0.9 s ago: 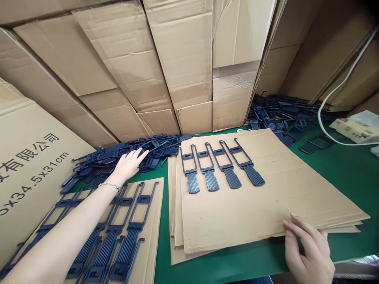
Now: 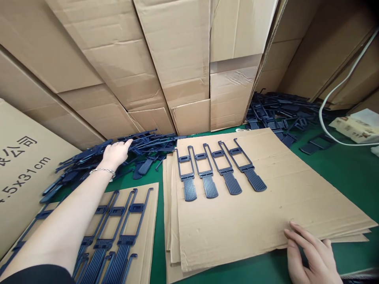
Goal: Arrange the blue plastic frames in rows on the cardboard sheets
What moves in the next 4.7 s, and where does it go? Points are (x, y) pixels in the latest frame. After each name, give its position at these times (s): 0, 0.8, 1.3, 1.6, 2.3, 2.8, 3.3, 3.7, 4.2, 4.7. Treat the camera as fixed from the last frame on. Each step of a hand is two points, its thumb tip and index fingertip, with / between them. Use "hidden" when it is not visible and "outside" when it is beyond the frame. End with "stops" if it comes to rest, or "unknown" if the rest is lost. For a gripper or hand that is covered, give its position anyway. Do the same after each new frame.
blue plastic frame with ribbed paddle: hidden hidden hidden hidden (156, 154) (157, 154) (150, 139) (137, 142) (89, 132) (31, 106)
left hand: (124, 150)/(131, 140) (126, 152)/(129, 139) (128, 149)/(132, 137) (130, 149)/(135, 138) (143, 161)/(141, 140) (163, 165)/(169, 160) (146, 145)/(146, 143) (135, 146)/(135, 142) (88, 135)/(87, 131) outside/(11, 100)

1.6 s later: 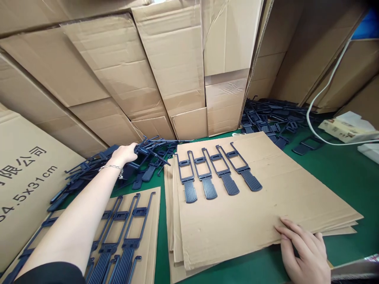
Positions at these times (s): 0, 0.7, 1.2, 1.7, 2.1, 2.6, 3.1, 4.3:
blue plastic frame with ribbed paddle: hidden (158, 160) (159, 160) (152, 146) (141, 148) (98, 141) (60, 121) (94, 140)
blue plastic frame with ribbed paddle: hidden hidden hidden hidden hidden (113, 162) (118, 156) (277, 163)
left hand: (134, 155)/(138, 145) (145, 166)/(144, 147) (164, 169)/(170, 164) (149, 151)/(149, 149) (139, 153)/(139, 148) (97, 144)/(96, 140) (38, 126)/(48, 117) (71, 158)/(85, 132)
right hand: (282, 237)/(278, 228) (283, 237)/(278, 229) (283, 236)/(278, 229) (284, 236)/(278, 229) (283, 236)/(278, 229) (285, 236)/(279, 231) (284, 239)/(280, 226) (283, 179)/(286, 165)

